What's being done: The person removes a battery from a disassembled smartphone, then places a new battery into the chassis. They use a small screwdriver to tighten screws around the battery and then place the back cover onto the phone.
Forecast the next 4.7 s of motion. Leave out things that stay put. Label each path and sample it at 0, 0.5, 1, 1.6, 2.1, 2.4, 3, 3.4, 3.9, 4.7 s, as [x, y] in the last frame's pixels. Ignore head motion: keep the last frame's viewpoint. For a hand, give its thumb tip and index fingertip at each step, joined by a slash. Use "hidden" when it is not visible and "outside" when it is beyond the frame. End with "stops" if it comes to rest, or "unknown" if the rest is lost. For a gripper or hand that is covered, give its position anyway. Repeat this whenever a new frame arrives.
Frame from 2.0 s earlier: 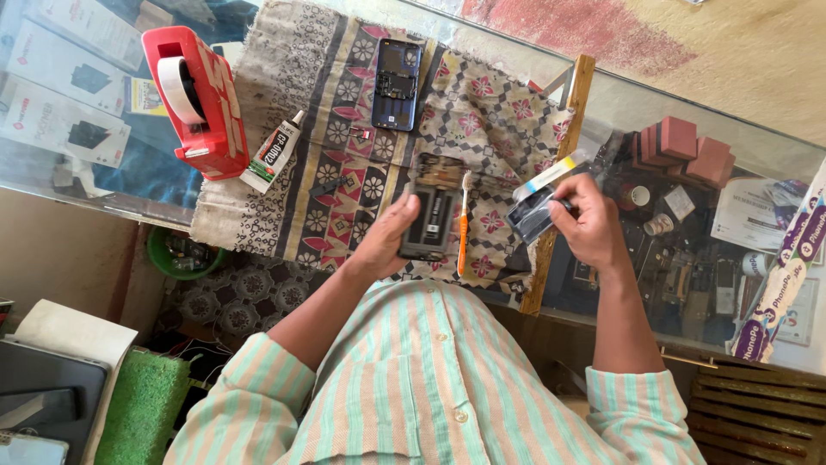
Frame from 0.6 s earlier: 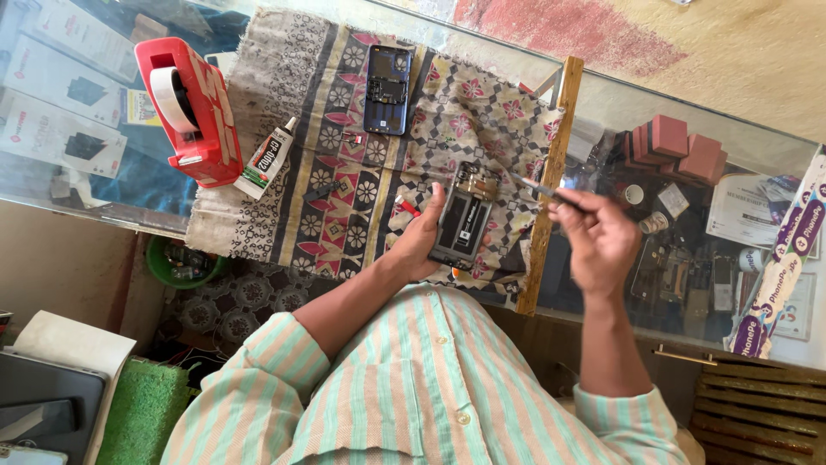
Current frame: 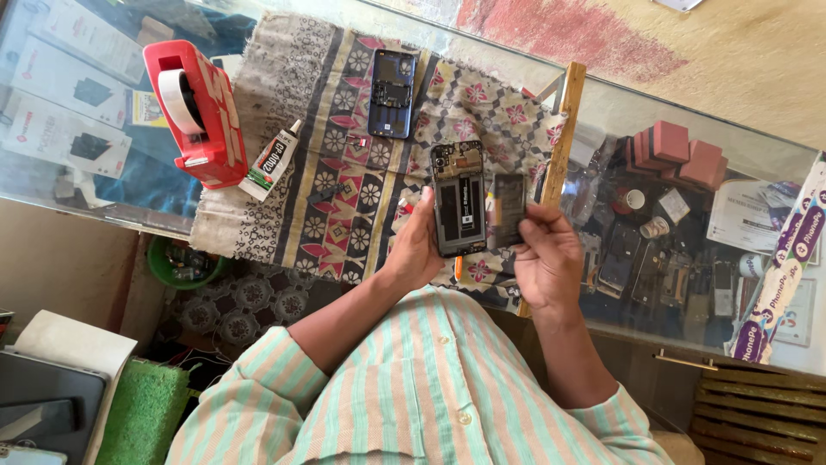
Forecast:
black phone battery: [510, 209] [469, 211] [470, 212] [470, 209] [476, 216] [472, 210] stops
left hand: [425, 191]/[461, 191] [424, 193]/[466, 193] [437, 195]/[467, 198] [431, 190]/[472, 194] [427, 188]/[469, 191] [425, 188]/[467, 188] [426, 186]/[472, 185] [432, 193]/[474, 194] [427, 189]/[474, 190] [454, 192]/[467, 185]
right hand: [526, 225]/[534, 207] [490, 226]/[500, 204] [488, 227]/[497, 205] [491, 223]/[500, 203] [498, 231]/[509, 214] [498, 224]/[508, 206] [487, 220]/[496, 203] [491, 221]/[501, 204] [486, 221]/[494, 203] [487, 230]/[492, 198]

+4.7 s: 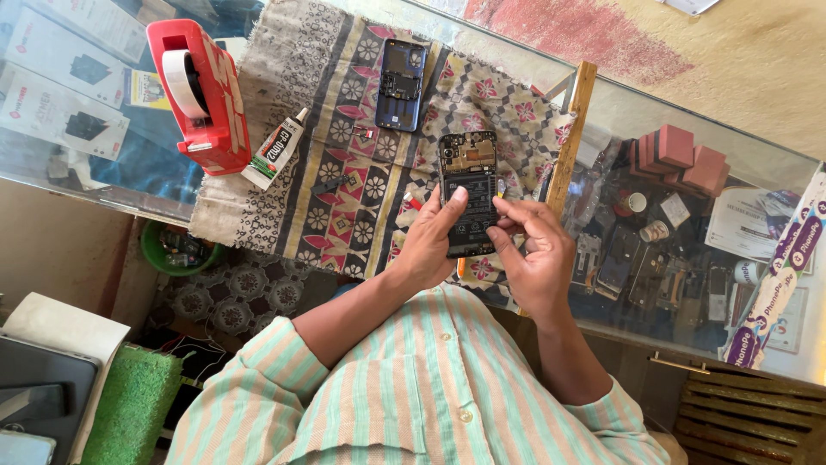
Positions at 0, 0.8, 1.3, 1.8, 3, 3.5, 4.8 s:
opened black smartphone: [469, 192] [494, 221] [496, 218] [493, 220] [448, 221] [435, 220] [429, 217]
black phone battery: [472, 207] [487, 235] [486, 233] [486, 232] hidden hidden hidden
left hand: [457, 191]/[470, 185] [490, 248]/[469, 236] [484, 253]/[475, 227] [486, 249]/[469, 232] [416, 178]/[438, 168] [425, 179]/[423, 180] [427, 180]/[413, 178]
right hand: [489, 230]/[495, 199] [534, 217]/[534, 189] [527, 220]/[526, 197] [525, 215]/[521, 191] [474, 236]/[441, 227] [464, 233]/[441, 225] [455, 214]/[454, 213]

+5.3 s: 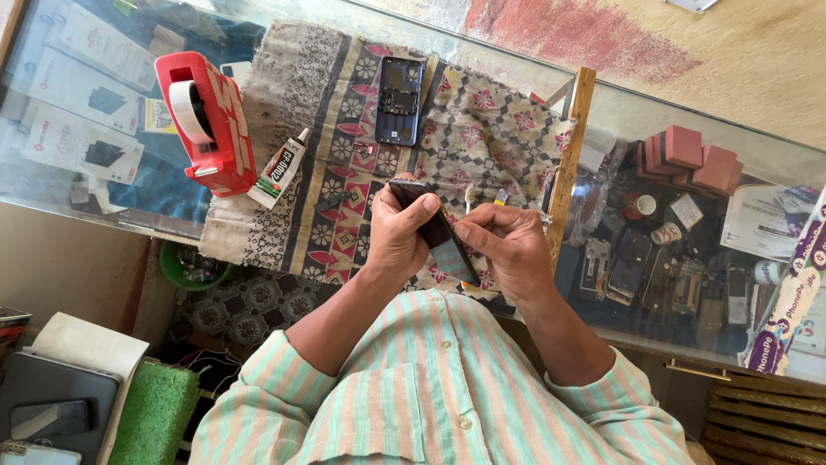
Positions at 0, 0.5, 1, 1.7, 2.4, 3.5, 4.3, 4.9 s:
opened black smartphone: [435, 232] [435, 232] [435, 229] [435, 227] [435, 226] [435, 224] [432, 204] [445, 198]
left hand: [432, 196]/[419, 188] [433, 195]/[420, 185] [433, 192]/[421, 185] [434, 189]/[420, 187] [433, 187]/[421, 183] [433, 185]/[419, 183] [435, 165]/[424, 165] [414, 147]/[424, 169]
right hand: [462, 229]/[461, 228] [463, 229]/[461, 226] [463, 225]/[461, 222] [465, 222]/[461, 219] [463, 221]/[460, 218] [463, 220]/[460, 217] [467, 219]/[460, 207] [477, 211]/[469, 205]

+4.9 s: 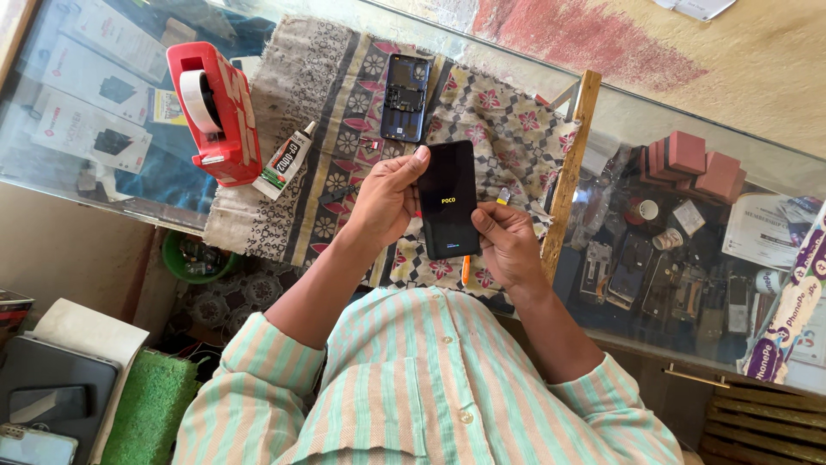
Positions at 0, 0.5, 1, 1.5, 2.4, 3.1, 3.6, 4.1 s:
opened black smartphone: [448, 200] [452, 199] [455, 190] [414, 217] [461, 226] [463, 239] [466, 216] [457, 201]
left hand: [419, 150]/[428, 172] [425, 164]/[436, 177] [422, 160]/[432, 168] [390, 168]/[445, 173] [455, 216]/[459, 199] [467, 199]/[469, 182] [462, 223]/[440, 238] [452, 212]/[440, 223]
right hand: [480, 214]/[472, 208] [481, 215]/[471, 208] [479, 211]/[477, 199] [406, 281]/[419, 233] [461, 244]/[467, 225] [486, 191]/[486, 190] [503, 172]/[492, 172] [465, 220]/[467, 225]

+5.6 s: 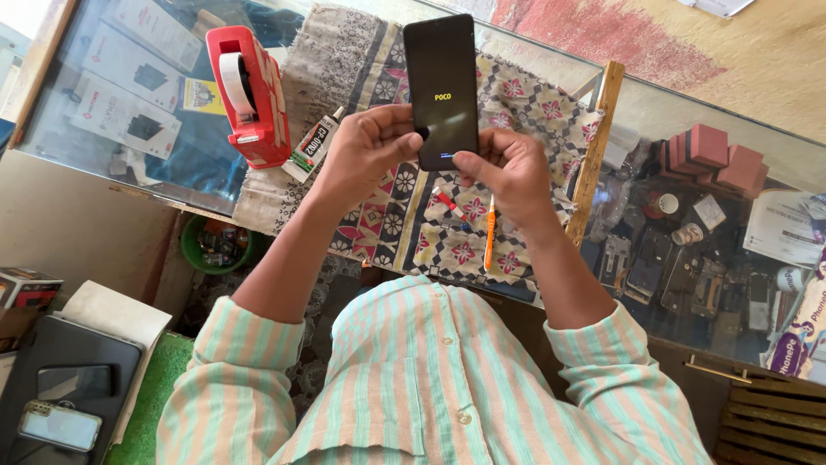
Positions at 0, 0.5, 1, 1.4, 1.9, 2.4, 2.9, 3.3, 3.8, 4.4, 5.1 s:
opened black smartphone: [443, 93] [335, 202] [320, 198] [351, 165] [409, 149] [422, 147] [434, 143] [444, 144] [426, 141] [410, 173] [422, 184]
black phone battery: hidden [342, 207] [325, 205] [354, 171] [412, 154] [424, 152] [438, 149] [448, 153] [429, 147] [411, 178] [421, 189]
small red and white screwdriver: [448, 203] [448, 203] [448, 203] [448, 203] hidden hidden hidden hidden hidden [461, 187] [550, 144]
small black plastic cover plate: hidden hidden hidden [411, 191] [422, 200] [435, 195] [445, 195] [453, 200] [441, 188] [414, 213] [421, 221]
left hand: [420, 137]/[424, 116] [301, 201]/[347, 171] [289, 190]/[343, 186] [313, 164]/[374, 154] [408, 191]/[417, 147] [418, 204]/[427, 143] [430, 209]/[439, 138] [436, 217]/[446, 140] [429, 194]/[422, 142] [409, 215]/[400, 176] [418, 227]/[395, 189]
right hand: [456, 155]/[458, 151] [379, 248]/[385, 217] [373, 180]/[374, 163] [416, 201]/[415, 182] [436, 214]/[429, 192] [454, 209]/[449, 198] [467, 204]/[470, 195] [474, 196]/[472, 192] [473, 185]/[467, 178] [467, 200]/[470, 192] [531, 146]/[533, 145]

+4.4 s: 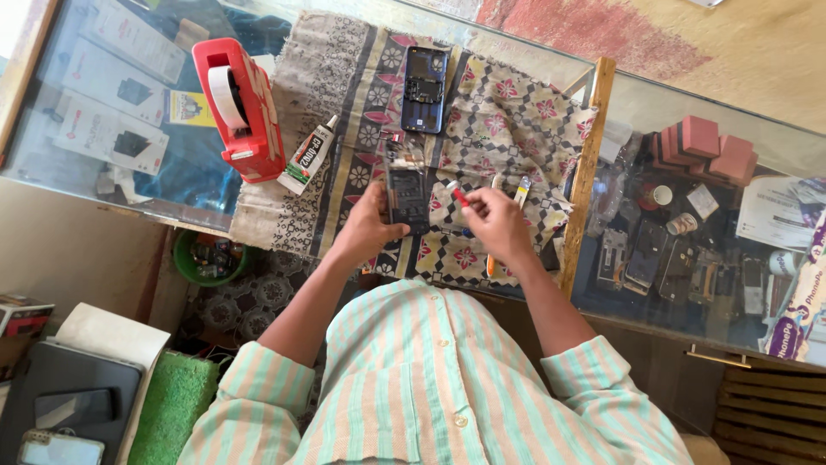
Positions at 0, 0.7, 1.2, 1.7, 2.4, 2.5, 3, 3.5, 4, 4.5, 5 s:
small red and white screwdriver: [460, 196] [547, 148] [555, 155] [521, 153] [494, 147] [505, 147] [454, 236] [453, 243] [452, 243] [460, 231] [465, 217]
left hand: [408, 228]/[397, 189] [418, 239]/[393, 202] [416, 251]/[426, 233] [410, 259]/[422, 239] [400, 249]/[405, 233] [402, 250]/[406, 235] [407, 252]/[420, 230] [411, 252]/[424, 230] [414, 253]/[427, 231] [413, 255]/[430, 231] [407, 257]/[427, 233]
right hand: [466, 209]/[468, 200] [528, 151]/[530, 150] [552, 148]/[552, 125] [517, 141]/[509, 138] [485, 148]/[497, 148] [490, 145]/[501, 151] [438, 235]/[443, 230] [443, 234]/[439, 229] [444, 236]/[439, 229] [451, 231]/[446, 211] [463, 218]/[477, 202]

